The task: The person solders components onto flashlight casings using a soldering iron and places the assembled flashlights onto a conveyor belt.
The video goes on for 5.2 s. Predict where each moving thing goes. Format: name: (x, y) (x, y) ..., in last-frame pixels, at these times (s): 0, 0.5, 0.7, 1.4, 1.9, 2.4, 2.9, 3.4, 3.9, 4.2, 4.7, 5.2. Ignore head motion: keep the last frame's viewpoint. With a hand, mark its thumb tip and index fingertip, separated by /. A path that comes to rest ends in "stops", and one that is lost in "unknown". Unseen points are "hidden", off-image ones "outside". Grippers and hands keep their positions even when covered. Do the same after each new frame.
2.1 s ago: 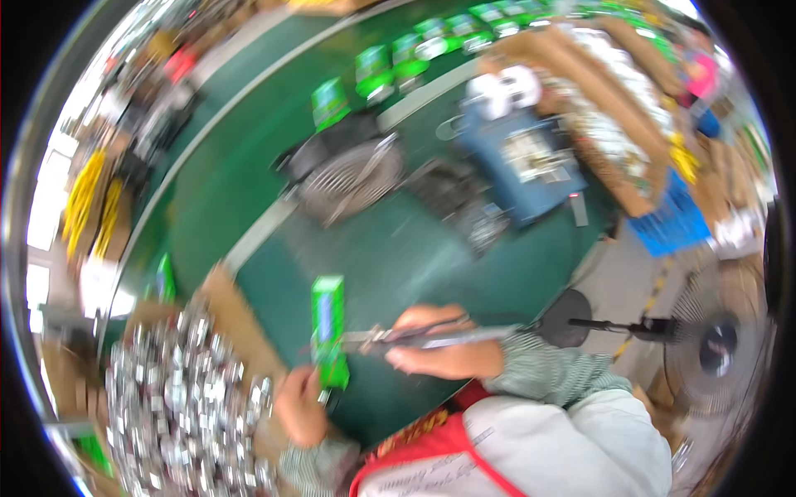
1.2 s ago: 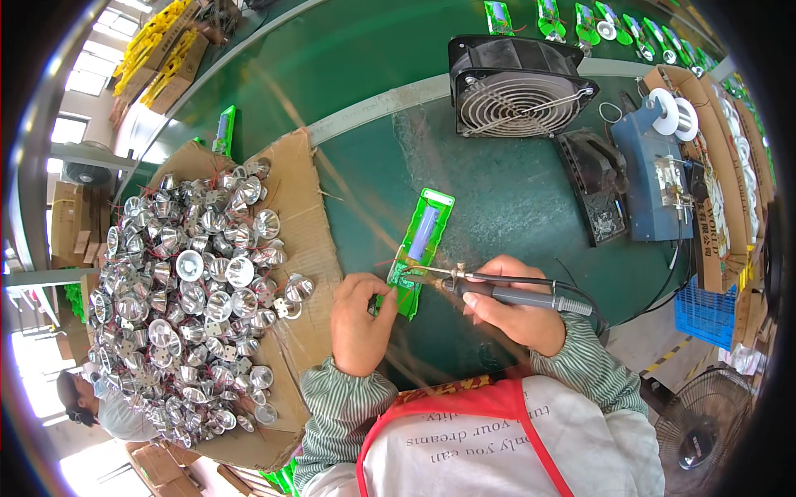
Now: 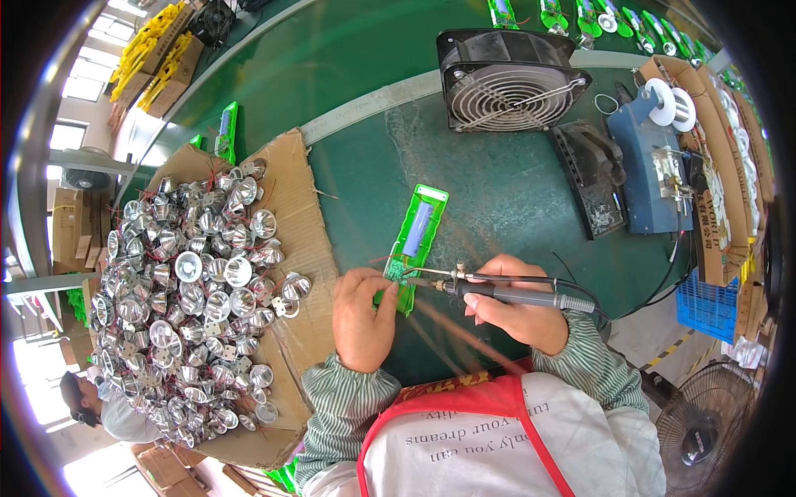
soldering iron: (506, 294) (521, 290) (533, 288) (539, 273) (549, 255) (543, 258) (563, 287) (562, 298) (558, 299) (548, 298) (510, 309) (504, 299)
green flashlight casing: (414, 247) (416, 246) (417, 247) (381, 115) (487, 10) stops
green flashlight casing: (228, 132) (228, 132) (228, 132) (228, 132) (228, 132) (239, 118) (381, 185) (411, 265) (411, 265) (411, 265) (415, 262) (415, 259)
silver reflector with wires: hidden hidden hidden hidden hidden hidden hidden hidden (229, 244) (225, 282) hidden hidden
left hand: (392, 291)/(389, 288) (394, 289)/(390, 288) (394, 288)/(388, 288) (362, 177)/(352, 156) (307, 76)/(291, 55) (242, 138)/(225, 106) (363, 237)/(367, 176) (284, 289)/(279, 276) (226, 238)/(225, 231) (214, 263)/(224, 264) (383, 300)/(378, 299) (389, 299)/(383, 297)
right hand: (473, 300)/(475, 289) (488, 296)/(491, 286) (498, 294)/(500, 282) (509, 275)/(512, 266) (521, 246)/(520, 236) (511, 258)/(508, 251) (523, 290)/(524, 275) (533, 300)/(537, 288) (526, 301)/(529, 288) (514, 300)/(518, 287) (479, 313)/(480, 303) (471, 307)/(475, 294)

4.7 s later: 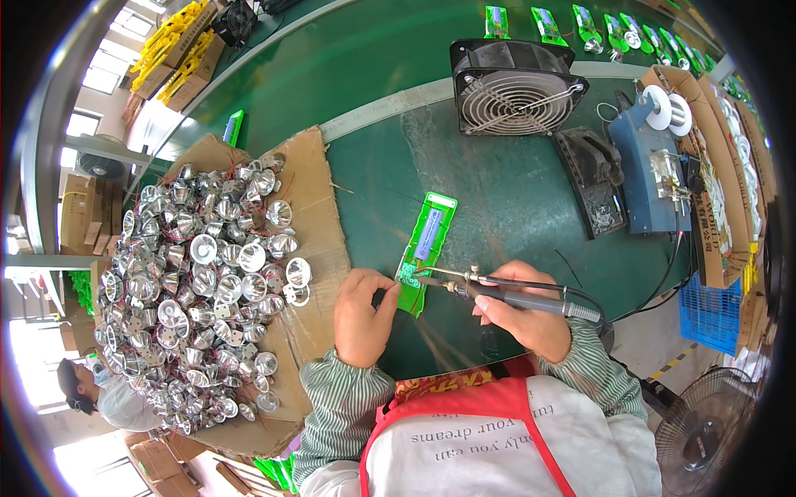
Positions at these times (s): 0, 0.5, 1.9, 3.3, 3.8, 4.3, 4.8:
soldering iron: (514, 298) (508, 289) (513, 295) (556, 249) (545, 247) (550, 258) (563, 279)
green flashlight casing: (424, 252) (424, 250) (426, 249) (490, 18) stops
green flashlight casing: (233, 129) (233, 129) (233, 129) (233, 129) (250, 121) (318, 109) (425, 250)
left hand: (392, 290)/(387, 290) (398, 289)/(392, 287) (405, 294)/(401, 294) (397, 58)/(387, 40) (246, 146)/(231, 117) (308, 136)/(294, 93) (405, 276)/(393, 239)
right hand: (484, 302)/(485, 292) (476, 296)/(480, 285) (482, 300)/(485, 287) (526, 242)/(529, 235) (512, 241)/(510, 234) (518, 260)/(517, 248) (531, 277)/(533, 264)

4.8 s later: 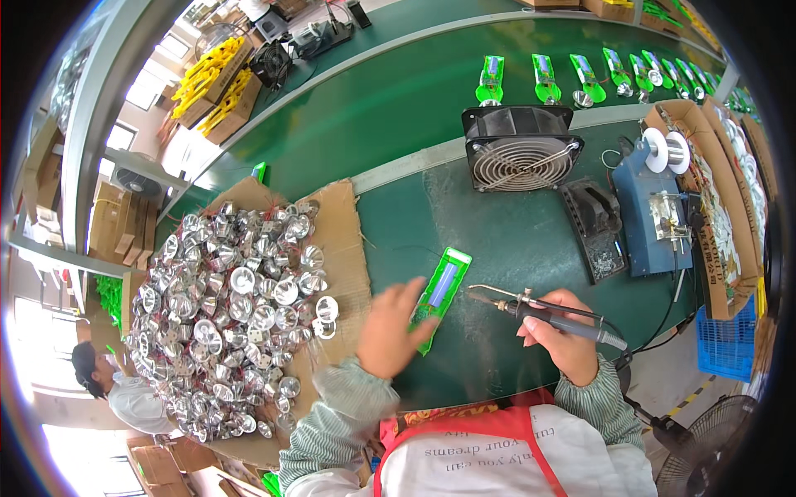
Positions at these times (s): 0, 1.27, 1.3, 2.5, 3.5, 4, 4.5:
soldering iron: (560, 322) (552, 328) (552, 328) (525, 338) (521, 337) (509, 335) (511, 333)
left hand: (421, 317)/(413, 285) (313, 247)/(306, 246) (314, 246)/(308, 245) (407, 334)/(405, 331) (414, 334)/(410, 334) stops
right hand: (531, 320)/(533, 309) (526, 328)/(528, 316) (526, 328)/(528, 316) (498, 342)/(499, 334) (495, 342)/(497, 332) (481, 337)/(484, 328) (484, 337)/(487, 328)

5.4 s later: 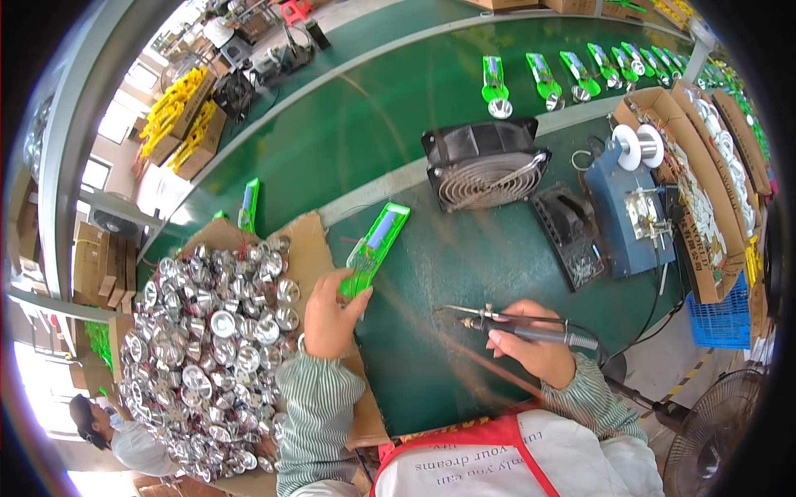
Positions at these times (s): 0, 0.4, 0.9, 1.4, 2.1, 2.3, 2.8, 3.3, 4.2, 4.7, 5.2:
soldering iron: (525, 331) (530, 313) (518, 311) (535, 316) (543, 348) (538, 352) (524, 360) (490, 360) (499, 363) (488, 359) (480, 356)
green flashlight casing: (373, 248) (468, 96) stops
green flashlight casing: (249, 205) (249, 205) (254, 194) (309, 189) (412, 328) stops
left hand: (364, 294)/(347, 273) (403, 137)/(393, 119) (262, 220)/(238, 191) (312, 220)/(293, 181) (306, 372)/(300, 367) (282, 364)/(278, 358) (299, 357)/(302, 352) (392, 364)/(388, 364) (390, 367)/(387, 364) (389, 355)/(387, 355) (391, 355)/(386, 358)
right hand: (495, 334)/(498, 326) (501, 315)/(505, 306) (490, 314)/(490, 310) (502, 322)/(504, 310) (516, 348)/(520, 338) (509, 353)/(512, 342) (495, 363)/(498, 351) (464, 367)/(468, 357) (472, 369)/(474, 361) (461, 365)/(465, 355) (455, 363)/(458, 352)

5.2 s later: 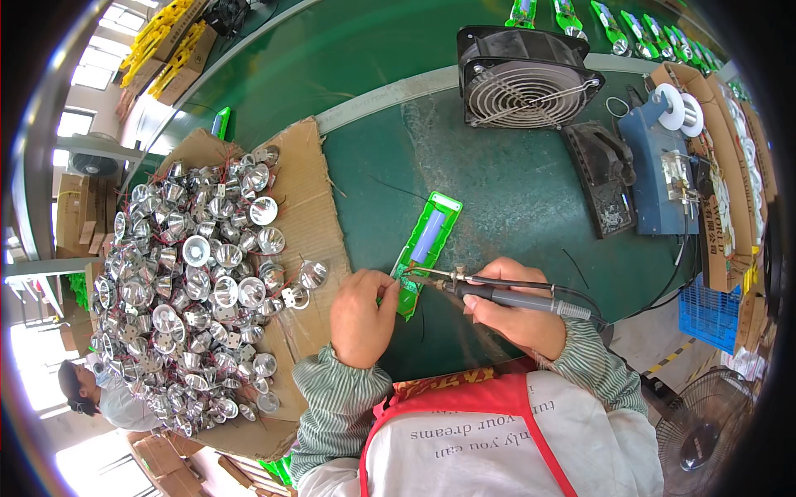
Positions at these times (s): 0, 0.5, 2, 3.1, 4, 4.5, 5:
soldering iron: (501, 296) (529, 297) (535, 299) (561, 247) (567, 261) (572, 284) (566, 301)
green flashlight casing: (424, 253) (423, 253) (422, 258) hidden (310, 108) hidden hidden
green flashlight casing: (221, 123) (221, 123) (221, 123) (221, 123) (311, 105) (422, 249) (417, 260)
left hand: (393, 287)/(387, 290) (393, 287)/(386, 289) (398, 300)/(389, 302) (325, 62)/(313, 38) (313, 136)/(297, 92) (427, 290)/(418, 236) (333, 331)/(320, 324)
right hand: (473, 302)/(476, 288) (502, 301)/(505, 290) (506, 304)/(509, 293) (535, 246)/(534, 236) (534, 258)/(533, 246) (542, 281)/(547, 269) (534, 301)/(541, 288)

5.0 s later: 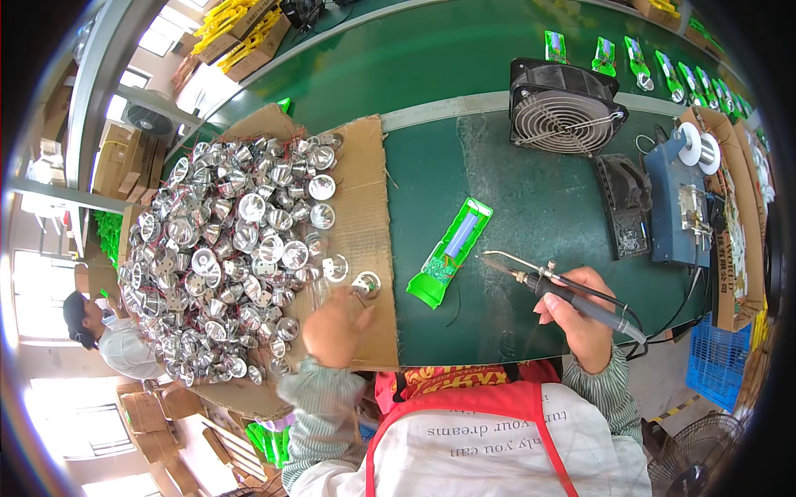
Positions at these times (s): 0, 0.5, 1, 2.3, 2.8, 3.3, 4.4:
soldering iron: (578, 302) (564, 312) (548, 302) (531, 294) (529, 292) (522, 289) (536, 297)
silver reflector with wires: (366, 286) (386, 288) hidden (400, 293) (397, 289) (398, 288) (401, 294)
left hand: (362, 307)/(351, 299) (367, 288)/(373, 276) (396, 280)/(394, 267) (422, 290)/(419, 287) stops
right hand: (551, 298)/(558, 287) (536, 309)/(541, 296) (518, 303)/(524, 293) (504, 295)/(508, 288) (501, 294)/(505, 286) (493, 291)/(499, 284) (507, 298)/(512, 291)

